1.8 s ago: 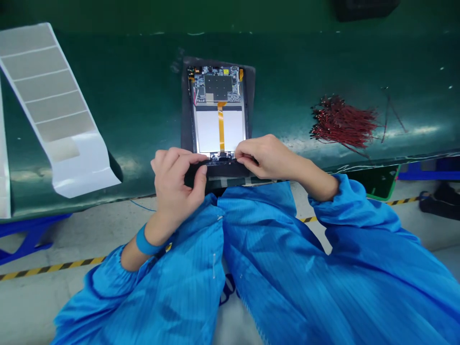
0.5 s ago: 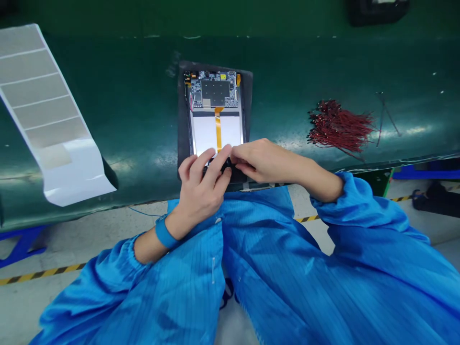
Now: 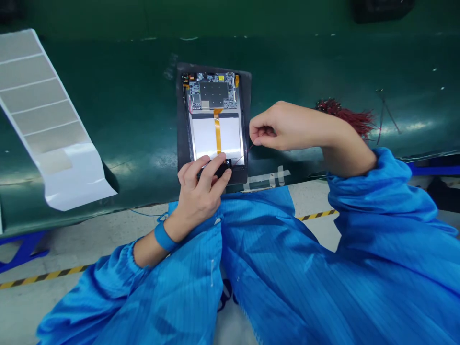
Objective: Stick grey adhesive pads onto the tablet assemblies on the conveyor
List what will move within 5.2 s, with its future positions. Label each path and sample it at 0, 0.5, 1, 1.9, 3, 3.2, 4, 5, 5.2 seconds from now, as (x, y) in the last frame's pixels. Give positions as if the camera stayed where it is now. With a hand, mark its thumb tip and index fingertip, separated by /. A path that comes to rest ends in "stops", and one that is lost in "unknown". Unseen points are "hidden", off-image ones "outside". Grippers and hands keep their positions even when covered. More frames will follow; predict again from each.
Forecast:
white backing sheet of grey pads: (45, 119) (45, 119) (53, 121) (6, 139) (99, 165) (104, 159) (63, 137) stops
grey adhesive pad strip: (55, 157) hidden hidden hidden (110, 179) (109, 176) (202, 139) (216, 166) (217, 166)
grey adhesive pad strip: (57, 167) hidden hidden hidden hidden hidden (89, 179) stops
left hand: (215, 178)/(232, 172) (141, 179)/(117, 150) (133, 196)/(69, 174) unknown
right hand: (257, 139)/(258, 145) (274, 173)/(275, 176) (125, 182)/(128, 155) (85, 212)/(75, 187) (94, 170)/(111, 175) (97, 168)/(115, 171) (198, 134)/(208, 141) (222, 166)/(226, 168) (222, 165)/(226, 169)

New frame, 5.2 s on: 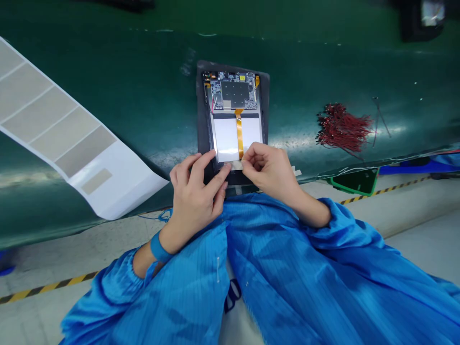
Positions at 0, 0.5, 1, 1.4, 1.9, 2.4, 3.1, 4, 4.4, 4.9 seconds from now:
open tablet assembly on black foam mat: (234, 120) (233, 119) (234, 119) (234, 117) (235, 118) (236, 117) (236, 117) (269, 89) outside outside
open tablet assembly on black foam mat: outside outside outside outside outside outside outside outside outside (163, 47)
left hand: (221, 185)/(230, 166) (220, 183)/(231, 167) (221, 183)/(231, 168) (226, 180)/(234, 165) (223, 179)/(232, 163) (227, 182)/(235, 162) (218, 183)/(229, 170) (189, 166)/(173, 114) (151, 161)/(139, 123) (139, 169)/(130, 136)
right hand: (243, 165)/(248, 169) (247, 164)/(248, 166) (246, 164)/(247, 166) (245, 168)/(236, 165) (249, 164)/(236, 164) (251, 168)/(237, 163) (250, 175)/(237, 168) (261, 147)/(253, 126) (283, 8)/outside unknown

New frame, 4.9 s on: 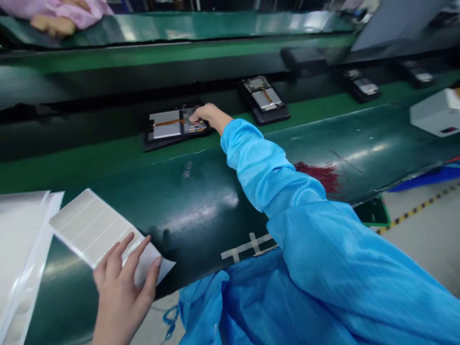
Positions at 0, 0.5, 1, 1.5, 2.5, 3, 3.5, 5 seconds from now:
open tablet assembly on black foam mat: (202, 174) (228, 187) (212, 190) (223, 191) (216, 195) (212, 193) stops

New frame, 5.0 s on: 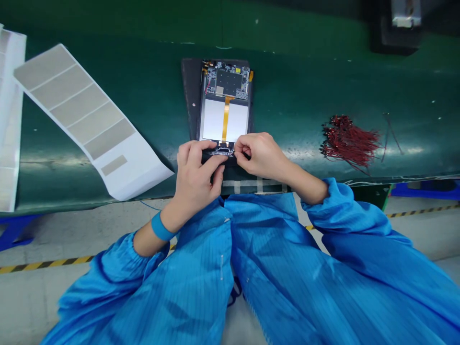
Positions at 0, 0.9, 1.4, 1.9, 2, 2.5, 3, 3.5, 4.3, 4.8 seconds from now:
white backing sheet of grey pads: (86, 120) (86, 120) (119, 134) (138, 143) (134, 148) (84, 171) (100, 168) (102, 165) (101, 157) (109, 150)
grey adhesive pad strip: (114, 165) (114, 165) (122, 175) (130, 184) (131, 186) (115, 188) (124, 182) (125, 175) (128, 172) (126, 178)
left hand: (219, 168)/(226, 158) (217, 166)/(236, 153) unknown
right hand: (241, 155)/(242, 158) (238, 151)/(233, 150) (258, 141)/(251, 144) (153, 166)/(143, 134) (149, 168)/(133, 131) (117, 181)/(116, 178) (118, 176)/(124, 174) (122, 170)/(125, 169) (122, 170)/(122, 167) (128, 171)/(137, 176)

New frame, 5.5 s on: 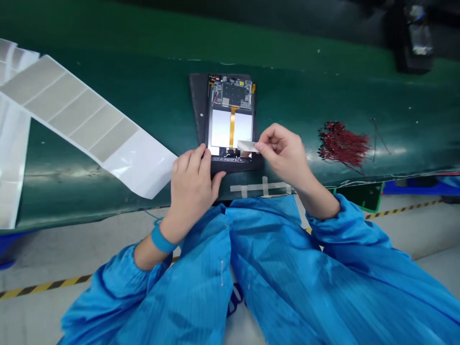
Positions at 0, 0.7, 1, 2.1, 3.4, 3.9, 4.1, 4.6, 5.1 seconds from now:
grey adhesive pad strip: (248, 147) (229, 157) (229, 157) (229, 157) (231, 156) (231, 157) (232, 157) (234, 154) (235, 154)
left hand: (222, 173)/(213, 150) (229, 181)/(220, 159) (229, 181)/(220, 159) (232, 179)/(228, 158) (229, 178)/(228, 154) (222, 181)/(226, 157) (220, 183)/(227, 161) (224, 174)/(226, 153) (224, 177)/(226, 154)
right hand: (253, 143)/(263, 147) (237, 156)/(241, 159) (238, 156)/(241, 159) (240, 156)/(241, 159) (244, 161)/(231, 156) (249, 166)/(234, 157) (247, 171)/(233, 161) (250, 159)/(237, 150) (260, 159)/(250, 151)

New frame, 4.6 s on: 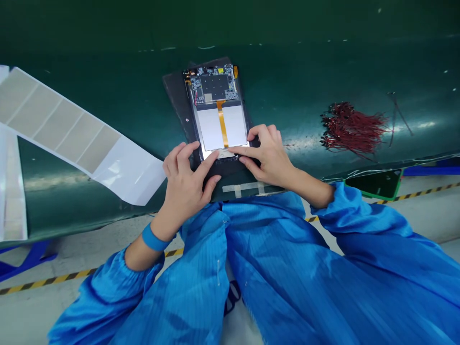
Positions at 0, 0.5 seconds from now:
right hand: (242, 157)/(227, 149) (252, 157)/(241, 148)

